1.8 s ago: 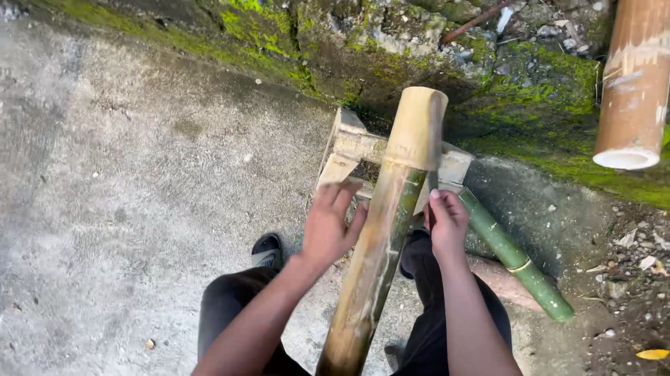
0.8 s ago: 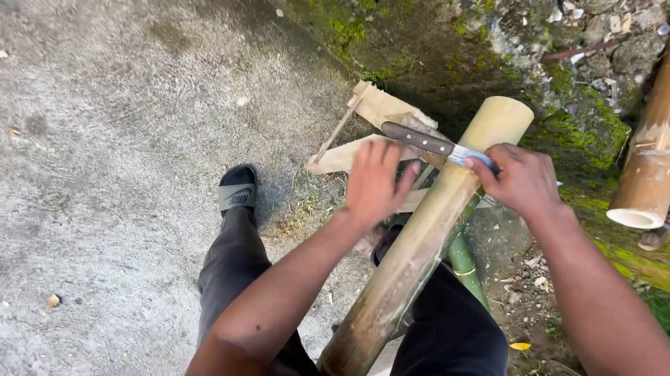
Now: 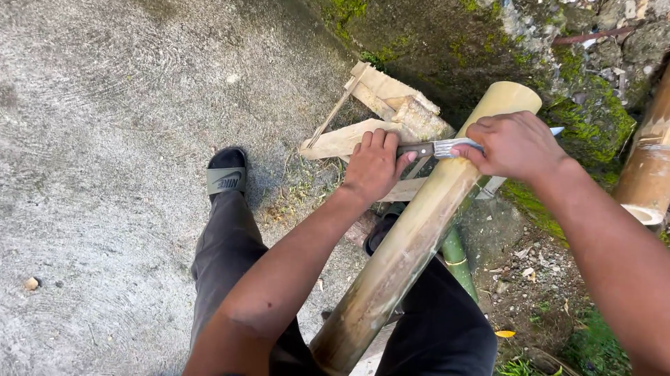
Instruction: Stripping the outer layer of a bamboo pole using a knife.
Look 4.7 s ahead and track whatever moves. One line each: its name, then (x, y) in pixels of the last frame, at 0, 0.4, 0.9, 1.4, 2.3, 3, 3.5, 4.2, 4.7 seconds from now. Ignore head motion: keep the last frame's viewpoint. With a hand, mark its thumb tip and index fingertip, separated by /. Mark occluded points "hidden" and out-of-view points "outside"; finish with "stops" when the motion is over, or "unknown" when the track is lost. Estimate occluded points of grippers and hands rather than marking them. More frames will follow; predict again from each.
wooden-handled knife: (463, 146) (460, 143) (459, 143) (461, 145) (463, 137) (464, 138) (464, 136) (467, 136) (471, 131)
left hand: (413, 157)/(394, 140) (410, 159)/(396, 154) (411, 164)/(395, 161) (415, 163)/(397, 161) (430, 152)/(404, 157) (432, 158)/(404, 162) (433, 152)/(405, 154) (433, 155)/(407, 154) (441, 147)/(414, 147)
right hand: (457, 152)/(475, 144) (453, 150)/(471, 144) (453, 150)/(472, 144) (456, 148)/(476, 141) (452, 112)/(475, 130) (453, 116)/(473, 132) (453, 111)/(472, 126) (455, 110)/(477, 128) (464, 109)/(478, 125)

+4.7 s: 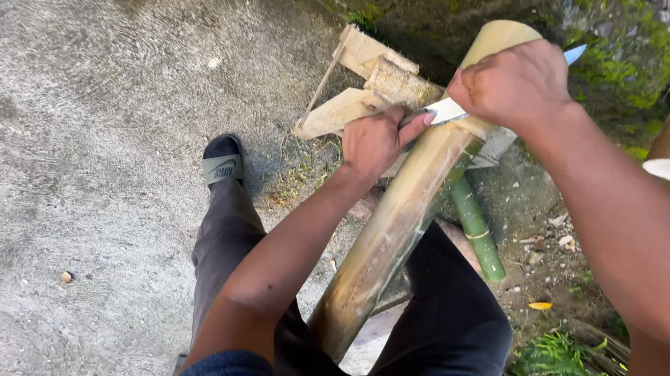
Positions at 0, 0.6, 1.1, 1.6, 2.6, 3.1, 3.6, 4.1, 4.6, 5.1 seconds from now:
wooden-handled knife: (469, 102) (471, 106) (469, 114) (469, 103) (471, 119) (466, 113) (459, 113) (456, 113) (447, 113) (448, 113)
left hand: (433, 124)/(407, 125) (435, 120)/(402, 124) (441, 119)/(402, 124) (438, 113)/(400, 119) (446, 118)/(416, 115) (442, 118)/(411, 110) (440, 115)/(401, 108) (435, 114)/(399, 114) (435, 117)/(397, 116) (437, 115)/(403, 114)
right hand: (460, 77)/(478, 94) (466, 74)/(482, 93) (471, 84)/(485, 99) (470, 72)/(483, 91) (482, 85)/(494, 107) (483, 79)/(491, 104) (473, 82)/(483, 106) (471, 76)/(489, 102) (469, 80)/(479, 103) (470, 82)/(483, 106)

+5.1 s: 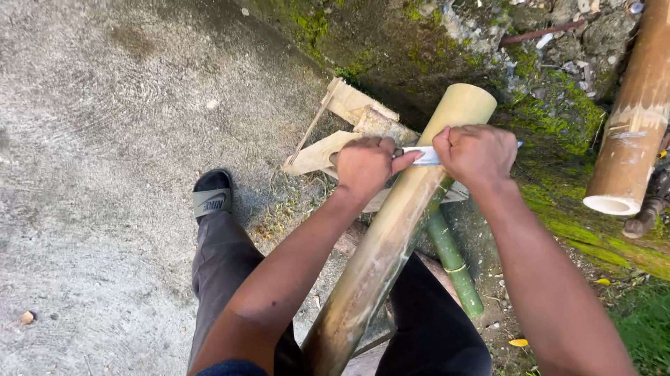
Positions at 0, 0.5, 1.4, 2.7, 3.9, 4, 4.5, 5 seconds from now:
right hand: (442, 130)/(454, 149) (446, 125)/(453, 145) (444, 125)/(453, 142) (439, 120)/(449, 137) (442, 127)/(452, 141) (443, 122)/(453, 137) (439, 131)/(450, 145) (431, 130)/(444, 143)

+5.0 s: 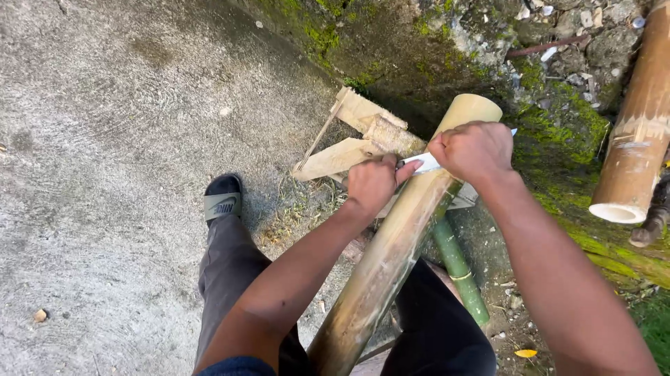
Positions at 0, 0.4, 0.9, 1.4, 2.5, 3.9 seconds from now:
wooden-handled knife: (431, 161) (435, 160) (434, 162) (445, 154) (404, 226) (456, 155)
left hand: (420, 169)/(394, 171) (422, 167)/(395, 169) (424, 170)/(396, 172) (434, 152)/(403, 147) (395, 222)/(368, 207) (428, 182)/(420, 154)
right hand: (437, 135)/(450, 148) (441, 134)/(453, 148) (440, 138)/(451, 145) (464, 129)/(472, 148) (415, 210)/(429, 231) (469, 166)/(471, 182)

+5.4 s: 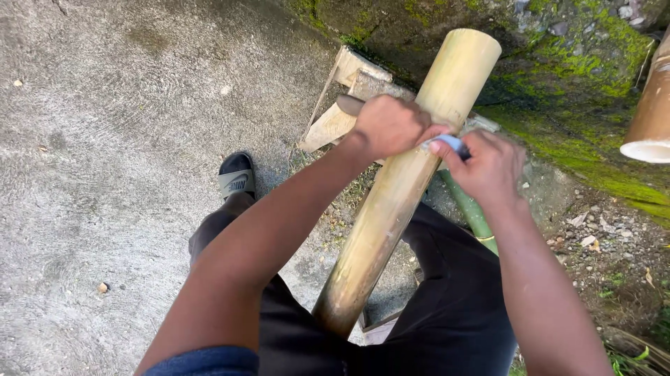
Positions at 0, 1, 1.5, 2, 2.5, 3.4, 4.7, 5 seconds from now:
large partly stripped bamboo pole: (403, 183) (403, 183) (403, 183) (403, 183) (403, 183) (385, 182) (419, 177) (419, 177)
wooden-handled knife: (427, 137) (432, 128) (426, 143) (431, 122) (418, 201) (498, 139) (445, 121) (440, 110)
left hand: (445, 132)/(422, 127) (453, 126)/(416, 124) (443, 139)/(410, 133) (450, 121)/(413, 123) (428, 212)/(419, 174) (384, 116)/(374, 133) (456, 153)/(446, 137) (470, 114)/(420, 106)
right hand: (433, 145)/(462, 150) (436, 144)/(464, 151) (432, 149)/(459, 158) (436, 140)/(460, 143) (420, 215)/(442, 221) (497, 162)/(482, 187) (456, 138)/(460, 149) (449, 124)/(464, 129)

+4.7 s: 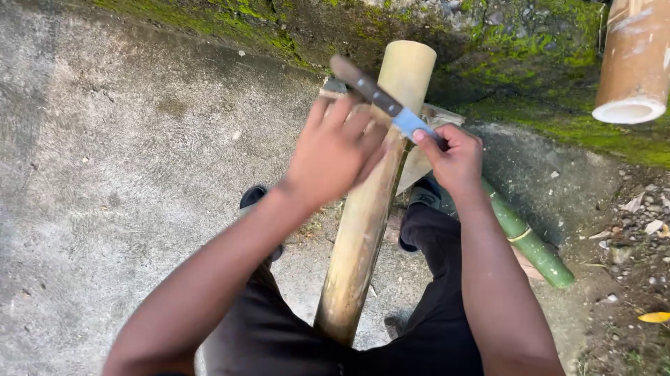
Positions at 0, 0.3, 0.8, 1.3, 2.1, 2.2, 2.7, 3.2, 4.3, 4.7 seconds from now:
wooden-handled knife: (407, 121) (393, 112) (389, 120) stops
left hand: (385, 147)/(375, 135) (420, 110)/(376, 113) (411, 113)/(370, 121) (412, 112)/(375, 123) (419, 114)/(379, 124) (419, 115)/(379, 124) (407, 127)/(368, 121) (405, 128)/(366, 123) (404, 120)/(368, 125) (398, 106)/(367, 122)
right hand: (419, 134)/(431, 144) (404, 123)/(422, 125) (399, 122)/(421, 125) (398, 128)/(420, 129) (403, 127)/(422, 128) (404, 128)/(420, 128) (401, 129)/(428, 135) (400, 134)/(425, 139) (410, 121)/(428, 135) (422, 101)/(424, 123)

